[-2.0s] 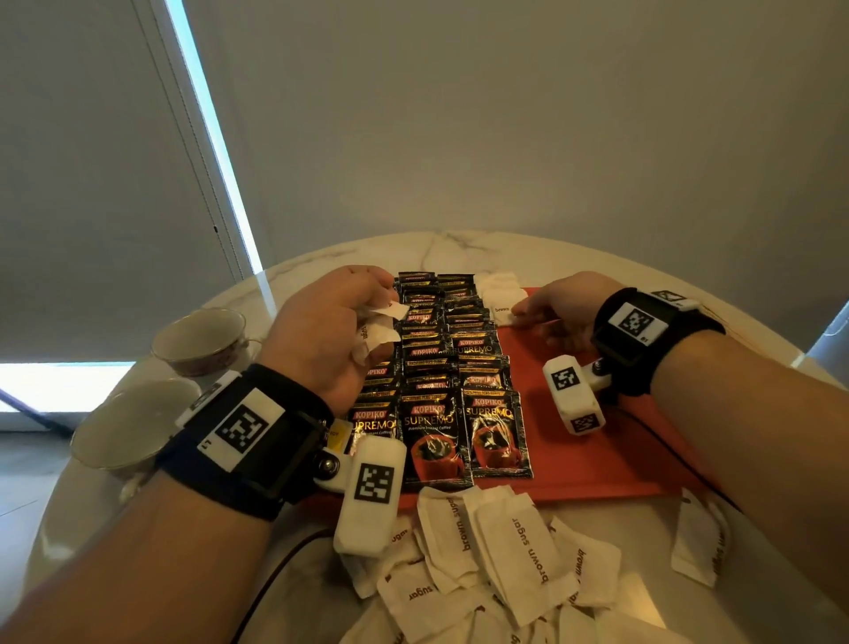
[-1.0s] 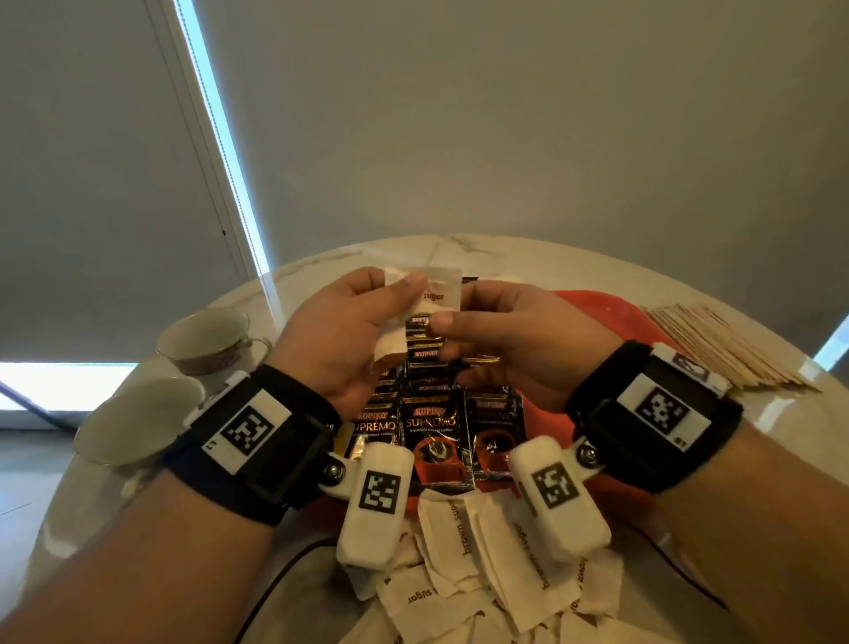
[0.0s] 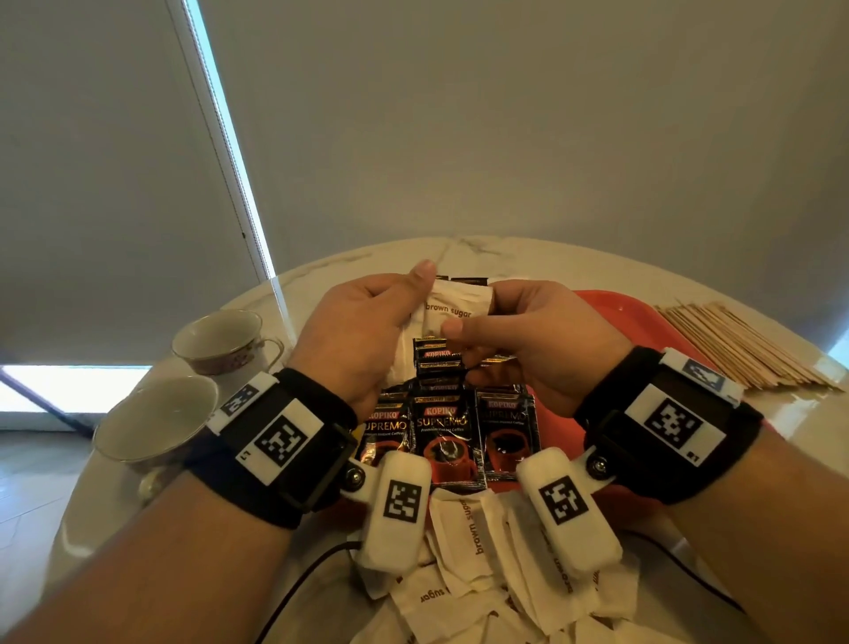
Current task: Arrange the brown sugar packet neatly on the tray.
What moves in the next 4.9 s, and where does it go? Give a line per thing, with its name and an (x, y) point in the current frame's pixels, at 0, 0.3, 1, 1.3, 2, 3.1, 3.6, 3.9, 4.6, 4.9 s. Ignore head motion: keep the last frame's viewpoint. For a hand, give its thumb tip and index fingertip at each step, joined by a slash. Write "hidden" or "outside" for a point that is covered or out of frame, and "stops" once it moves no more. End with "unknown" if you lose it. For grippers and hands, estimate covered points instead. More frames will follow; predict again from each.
brown sugar packet: (456, 307) (447, 296) (533, 312) (530, 317) (527, 321) hidden hidden hidden hidden hidden
brown sugar packet: (403, 353) (398, 362) (394, 328) (394, 331) (401, 333) (459, 286) (450, 304) (454, 292) (455, 292) (538, 299)
left hand: (431, 262)/(451, 300) (447, 302)/(446, 294) (395, 322)/(400, 289) (395, 317)/(403, 290) (402, 334)/(410, 296) (437, 308)/(415, 298) (426, 325)/(439, 281) (443, 308)/(452, 281) (445, 319)/(434, 263) (423, 294)/(404, 252)
right hand: (447, 330)/(445, 316) (464, 308)/(463, 311) (550, 319)/(550, 322) (548, 313)/(548, 310) (550, 281)/(546, 280) (473, 278)/(479, 279) (468, 300)/(467, 302) (462, 292)/(456, 290) (477, 296)/(476, 288) (561, 309)/(564, 299)

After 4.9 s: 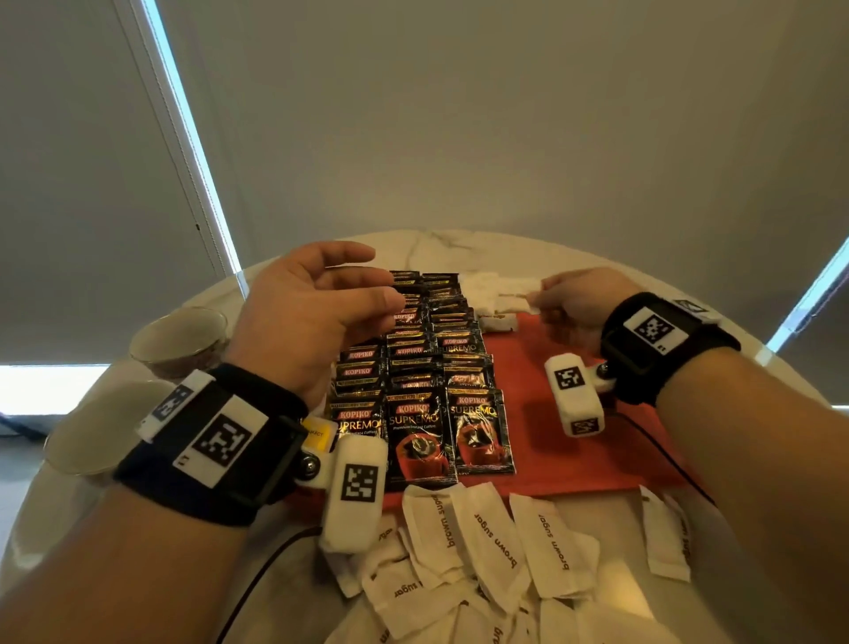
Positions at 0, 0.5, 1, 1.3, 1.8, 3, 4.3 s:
brown sugar packet: (507, 296) (497, 321) (499, 327) (499, 327) (499, 327) hidden hidden
bunch of brown sugar packets: hidden hidden hidden hidden outside (414, 301) (394, 295)
left hand: (394, 294)/(375, 251) (390, 297)/(376, 260) (386, 268)/(374, 242) (430, 428)/(418, 416) outside/(456, 580) (414, 326)/(430, 288) (410, 287)/(433, 276)
right hand: (528, 305)/(532, 296) (515, 325)/(518, 321) (497, 313)/(495, 317) (499, 454)/(439, 430) (525, 589)/(386, 556) (447, 292)/(423, 271) (424, 296)/(403, 272)

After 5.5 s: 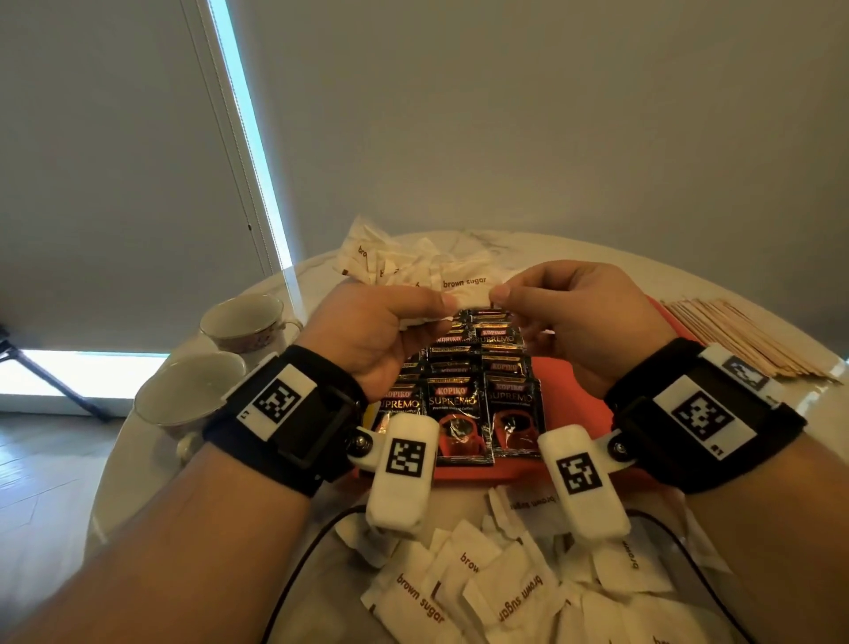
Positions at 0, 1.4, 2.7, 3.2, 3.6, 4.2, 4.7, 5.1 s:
bunch of brown sugar packets: (394, 266) (399, 270) (423, 277) (415, 278) (410, 278) (400, 275) (415, 280) (417, 277)
brown sugar packet: (467, 284) (533, 320) hidden hidden hidden hidden hidden hidden
brown sugar packet: hidden hidden (484, 300) (478, 297) (512, 275) (544, 326) (540, 328) hidden
left hand: (456, 304)/(440, 275) (440, 297)/(431, 278) (466, 310)/(452, 269) (461, 302)/(446, 266) (444, 277)/(426, 261) (433, 271)/(414, 259) (428, 280)/(424, 269) (457, 278)/(444, 262)
right hand: (491, 294)/(499, 298) (544, 304)/(541, 321) (473, 324)/(473, 299) (491, 301)/(484, 302) (528, 289)/(534, 283) (565, 341)/(567, 343) (554, 320)/(548, 329) (462, 309)/(468, 307)

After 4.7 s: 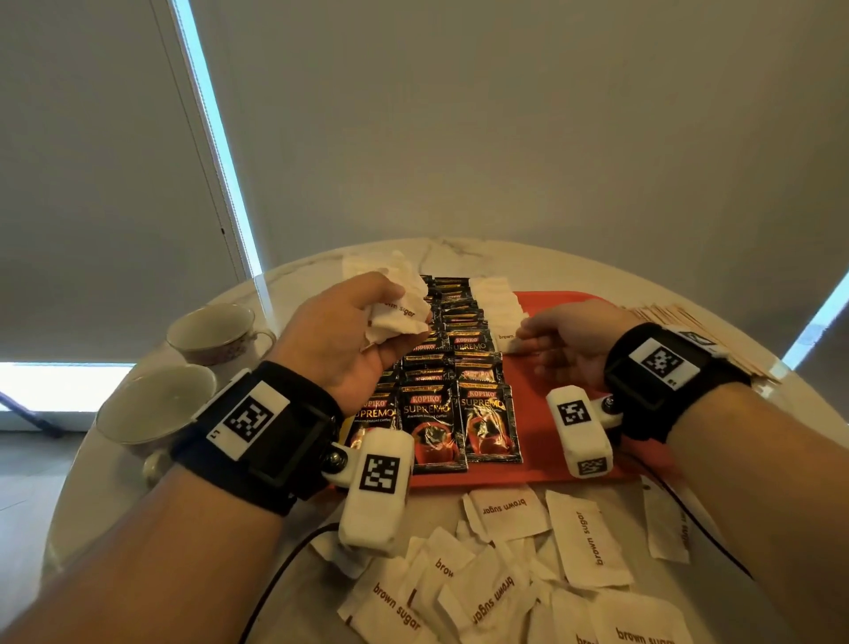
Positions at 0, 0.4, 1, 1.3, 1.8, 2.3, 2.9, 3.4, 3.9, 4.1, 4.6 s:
bunch of brown sugar packets: (389, 291) (391, 288) (397, 285) (404, 291) (403, 291) (394, 283) (395, 282) (424, 319) (406, 303) (383, 293) (407, 296)
brown sugar packet: hidden (447, 304) (455, 304) (463, 307) (461, 306) (532, 338) (517, 343) hidden hidden hidden hidden
left hand: (402, 291)/(398, 280) (430, 290)/(418, 273) (448, 316)/(433, 274) (456, 323)/(439, 278) (451, 325)/(433, 283) (435, 313)/(410, 272) (431, 309)/(409, 276) (440, 324)/(448, 297) (409, 304)/(413, 292) (403, 275)/(399, 276) (459, 326)/(444, 294)
right hand: (524, 328)/(518, 336) (435, 320)/(441, 318) (476, 288)/(473, 285) (463, 311)/(460, 311) (481, 314)/(488, 304) (554, 350)/(553, 339) (527, 345)/(523, 349) (464, 297)/(455, 313) (495, 290)/(491, 295) (493, 290)/(489, 291) (465, 327)/(471, 318)

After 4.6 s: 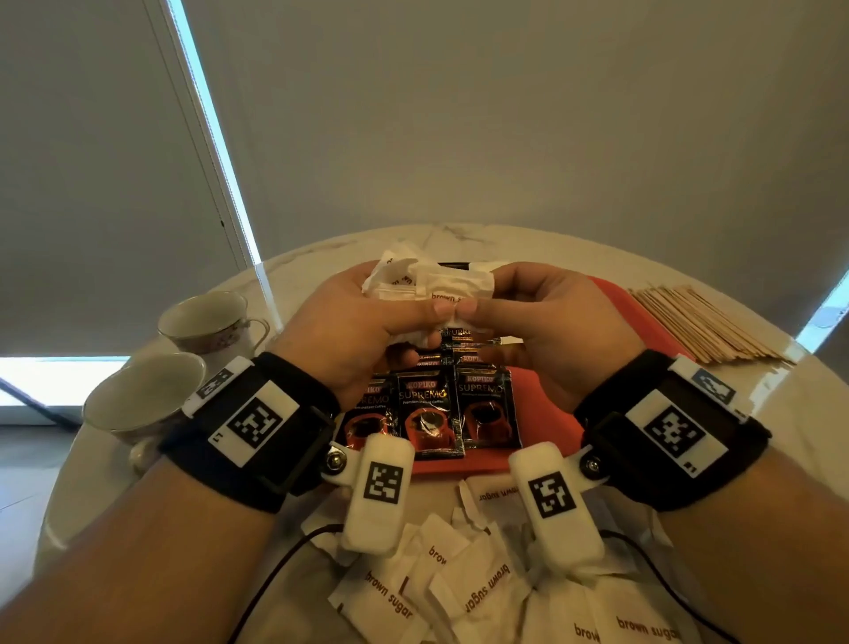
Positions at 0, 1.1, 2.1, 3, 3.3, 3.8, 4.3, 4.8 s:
bunch of brown sugar packets: (398, 277) (379, 263) (429, 333) (417, 300) (391, 289) (381, 282) (377, 278) (385, 286)
brown sugar packet: (458, 285) (525, 338) hidden hidden hidden (521, 339) hidden hidden
brown sugar packet: hidden hidden hidden (474, 340) (455, 292) (525, 292) (531, 348) (529, 352)
left hand: (452, 307)/(437, 275) (416, 278)/(400, 260) (440, 352)/(456, 321) (459, 328)/(444, 300) (427, 277)/(413, 267) (413, 278)/(402, 271) stops
right hand: (459, 308)/(466, 299) (551, 344)/(543, 338) (445, 310)/(437, 287) (470, 278)/(460, 293) (463, 310)/(474, 313) (547, 301)/(547, 289) (555, 358)/(554, 354) (536, 346)/(528, 355)

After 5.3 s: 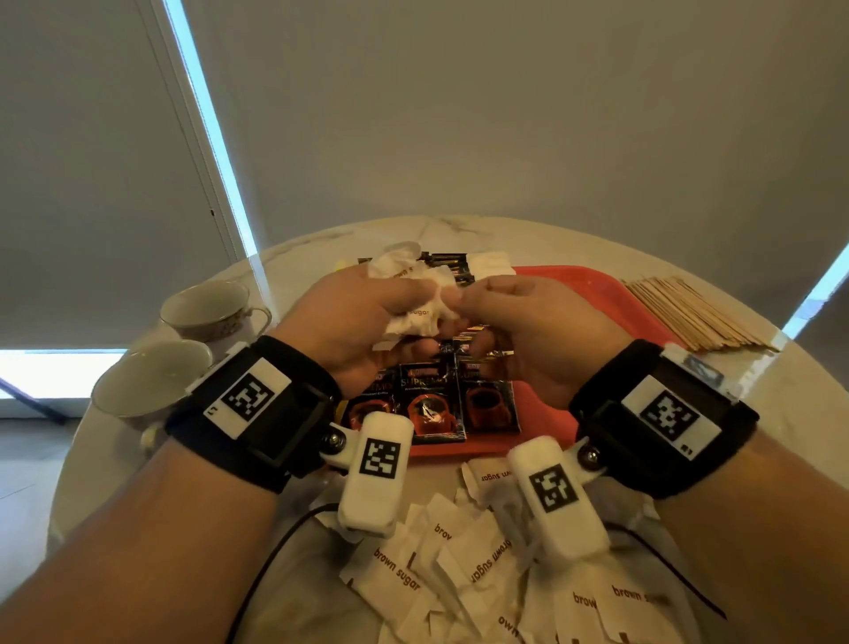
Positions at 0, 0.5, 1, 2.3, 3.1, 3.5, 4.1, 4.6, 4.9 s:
bunch of brown sugar packets: (414, 292) (400, 290) (412, 282) (395, 268) (398, 276) (400, 276) (438, 322) (419, 287) (430, 292)
brown sugar packet: hidden (468, 283) (465, 297) (533, 338) (526, 351) (523, 349) hidden hidden hidden
brown sugar packet: hidden hidden hidden hidden hidden hidden (498, 269) (476, 290) (488, 296)
left hand: (430, 285)/(432, 275) (432, 271)/(434, 280) (457, 323)/(450, 297) (431, 267)/(430, 280) (426, 276)/(423, 278) (422, 279)/(422, 278) (446, 300)/(451, 307) (473, 305)/(457, 304) (452, 279)/(461, 296)
right hand: (446, 291)/(448, 311) (486, 288)/(504, 283) (464, 316)/(469, 294) (555, 340)/(550, 342) (537, 332)/(543, 347) (534, 325)/(538, 345) (491, 270)/(482, 282) (473, 313)/(464, 294) (477, 321)/(485, 308)

